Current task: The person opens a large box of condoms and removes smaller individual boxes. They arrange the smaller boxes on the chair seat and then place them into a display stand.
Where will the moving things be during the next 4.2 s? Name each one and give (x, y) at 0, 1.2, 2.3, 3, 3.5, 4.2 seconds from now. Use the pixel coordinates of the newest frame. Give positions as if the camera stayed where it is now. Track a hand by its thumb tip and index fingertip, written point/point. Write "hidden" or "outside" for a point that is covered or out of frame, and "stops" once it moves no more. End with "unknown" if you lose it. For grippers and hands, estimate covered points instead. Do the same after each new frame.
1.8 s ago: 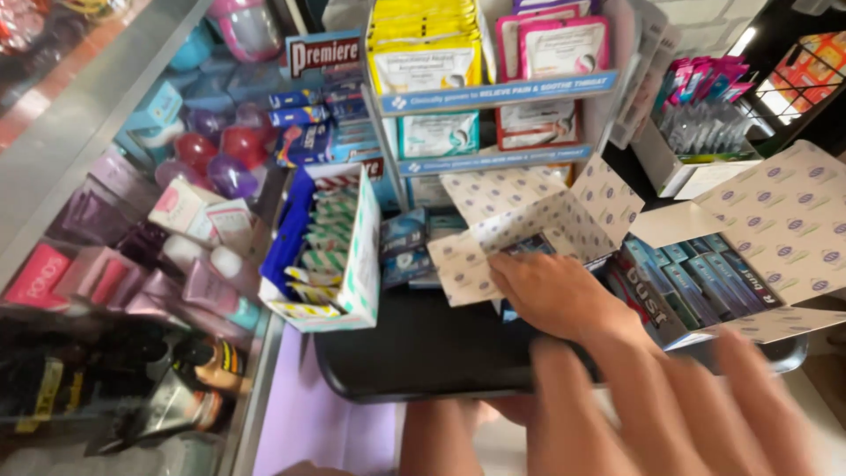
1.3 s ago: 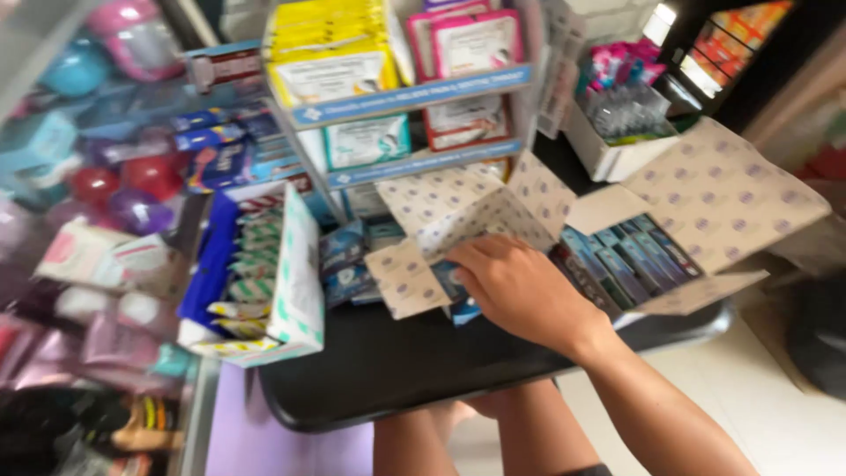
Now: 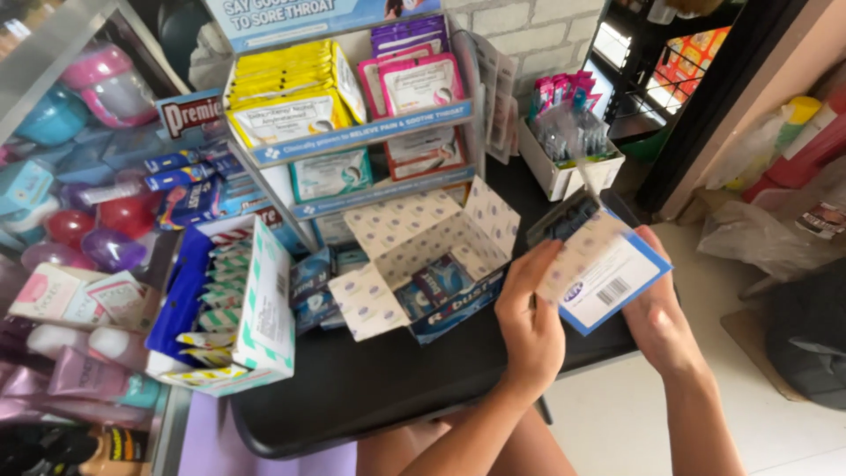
light blue and white Robust carton: (595, 264) (609, 246) (695, 246) (746, 232) (701, 247) (637, 248)
dark blue Robust carton: (443, 284) (443, 284) (443, 284) (443, 284) (393, 294) (394, 287)
left hand: (552, 279)/(563, 248) (507, 296)/(559, 269) (603, 310)/(563, 270) (621, 328)/(589, 279) (479, 248)/(473, 243) (393, 328)/(381, 320)
right hand: (660, 313)/(640, 231) (655, 266)/(648, 186) (753, 261)/(705, 219) (831, 283)/(777, 189) (839, 279)/(768, 200) (716, 273)/(664, 222)

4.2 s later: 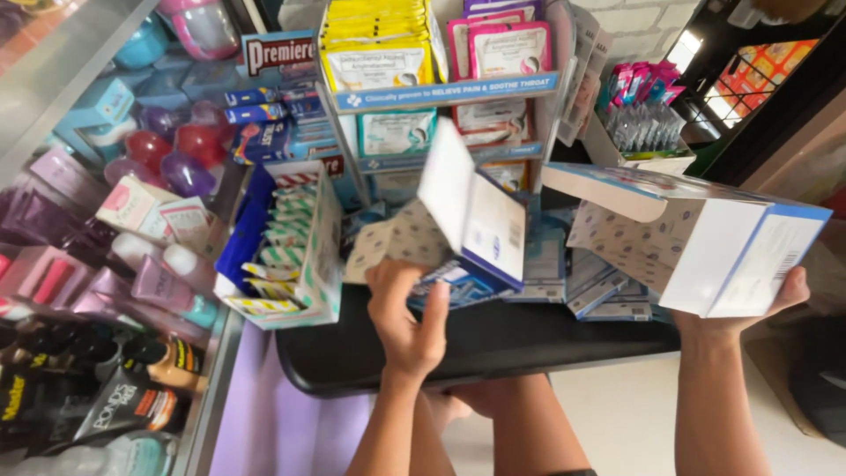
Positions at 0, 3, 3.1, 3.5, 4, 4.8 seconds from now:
light blue and white Robust carton: (707, 245) outside outside outside (766, 206) (766, 206)
dark blue Robust carton: (469, 245) (809, 322) (829, 323) (844, 305) (691, 267) (676, 249)
left hand: (451, 290)/(439, 280) (819, 335)/(772, 313) outside/(812, 312) (740, 312)/(732, 262) (640, 309)/(625, 264) (636, 327)/(634, 301)

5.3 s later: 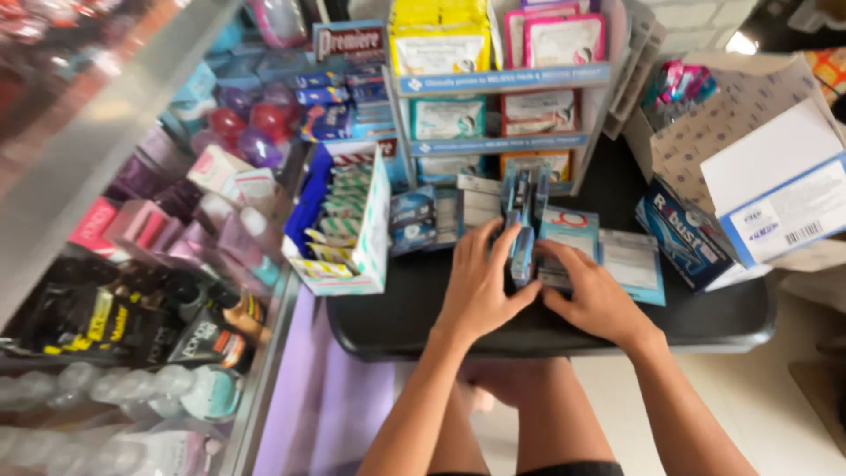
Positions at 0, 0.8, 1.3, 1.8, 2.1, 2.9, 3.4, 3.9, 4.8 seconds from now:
bunch of small blue Robust packs: (522, 254) (527, 246) (524, 253) (526, 240) (530, 236) (473, 245) (475, 231) (417, 196) (400, 170)
left hand: (536, 281)/(517, 223) (540, 276)/(517, 233) (531, 277)/(528, 243) (511, 259)/(489, 245) (511, 263)/(496, 225) (480, 241)/(455, 221) (513, 260)/(486, 232) (452, 200)/(438, 195) (449, 187)/(449, 169)
right hand: (548, 292)/(546, 239) (545, 269)/(564, 237) (536, 290)/(545, 249) (542, 284)/(565, 232) (550, 268)/(570, 220) (551, 262)/(571, 238) (544, 266)/(567, 250) stops

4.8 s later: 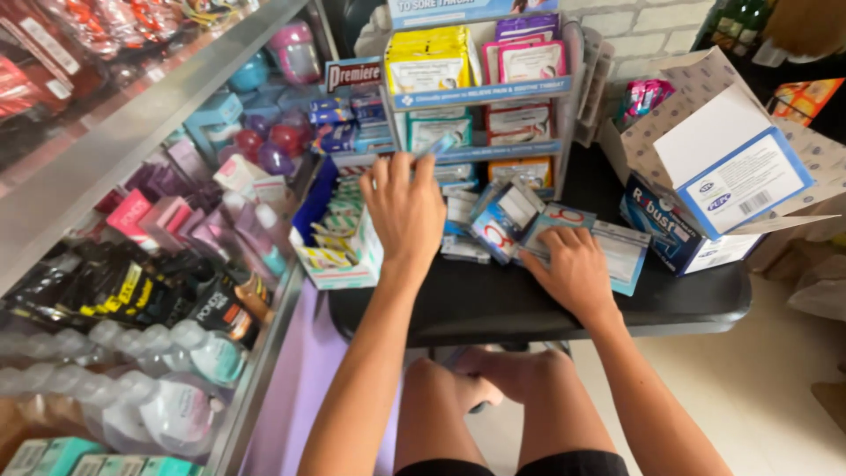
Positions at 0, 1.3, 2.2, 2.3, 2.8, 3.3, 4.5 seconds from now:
bunch of small blue Robust packs: (390, 165) (405, 173) (406, 195) stops
small light blue Robust pack: hidden (545, 241) (553, 231) (548, 231) (530, 233) (525, 223) (520, 224)
small light blue Robust pack: (619, 257) (619, 257) (619, 257) (613, 254) (597, 228) (572, 254) (561, 271)
left hand: (432, 179)/(431, 163) (421, 180)/(417, 175) (553, 269)/(551, 238) (546, 258)/(542, 233) (522, 244)/(513, 218) (508, 244)/(495, 220) (500, 241)/(501, 228)
right hand: (524, 255)/(543, 241) (523, 257)/(540, 243) (561, 239)/(581, 216) (554, 255)/(575, 220) (611, 232)/(623, 218) (594, 239)/(601, 230) (586, 246)/(589, 236)

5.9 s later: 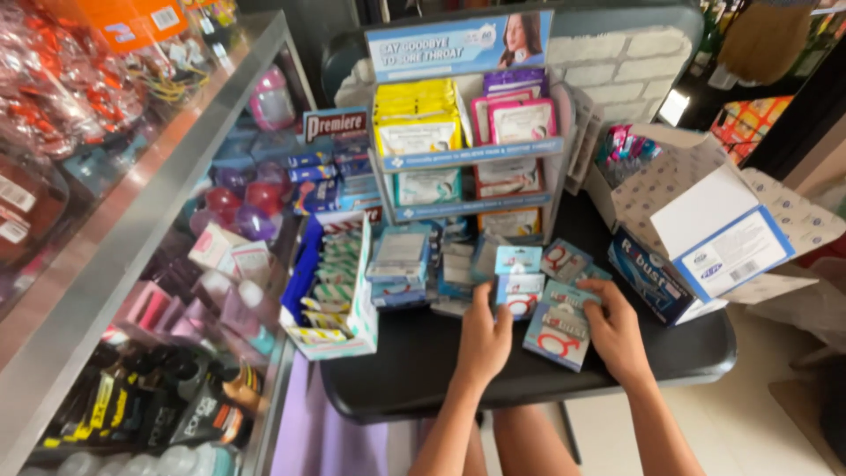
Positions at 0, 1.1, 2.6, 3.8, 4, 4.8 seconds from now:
small light blue Robust pack: (518, 282) (535, 250) (536, 270) (536, 281) (541, 291) (538, 289)
small light blue Robust pack: (562, 325) (556, 255) (566, 276) (572, 281) stops
left hand: (504, 300)/(495, 278) (528, 273)/(504, 237) (530, 292)/(508, 248) (530, 292)/(522, 273) (526, 293)/(523, 274) (522, 290)/(522, 270)
right hand: (587, 300)/(582, 286) (555, 300)/(571, 256) (579, 292)/(588, 270) (602, 297)/(610, 282) (599, 296)/(601, 289) (604, 295)/(610, 283)

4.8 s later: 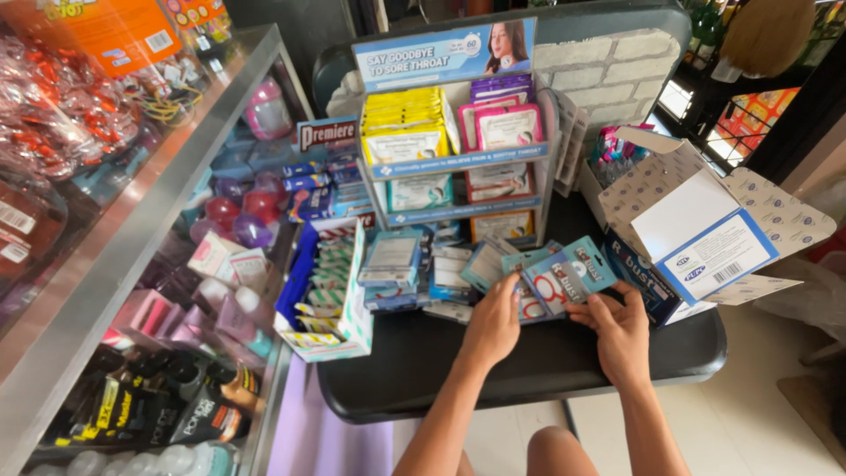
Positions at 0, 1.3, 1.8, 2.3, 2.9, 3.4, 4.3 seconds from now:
small light blue Robust pack: (531, 291) (530, 288) (536, 290) (525, 286) (521, 277) (539, 279) (529, 289)
small light blue Robust pack: (568, 276) (571, 284) (582, 276) (554, 291) (554, 278) (552, 279) (560, 276)
left hand: (516, 292)/(515, 273) (517, 296)/(517, 278) (518, 294)/(518, 276) (519, 296)/(515, 269) (517, 288)/(503, 262) (541, 302)/(531, 281) (525, 299)/(527, 297)
right hand: (597, 296)/(604, 283) (596, 300)/(607, 277) (591, 299)/(599, 280) (566, 315)/(579, 273) (558, 308)/(573, 275) (537, 334)/(560, 269) (551, 316)/(571, 270)

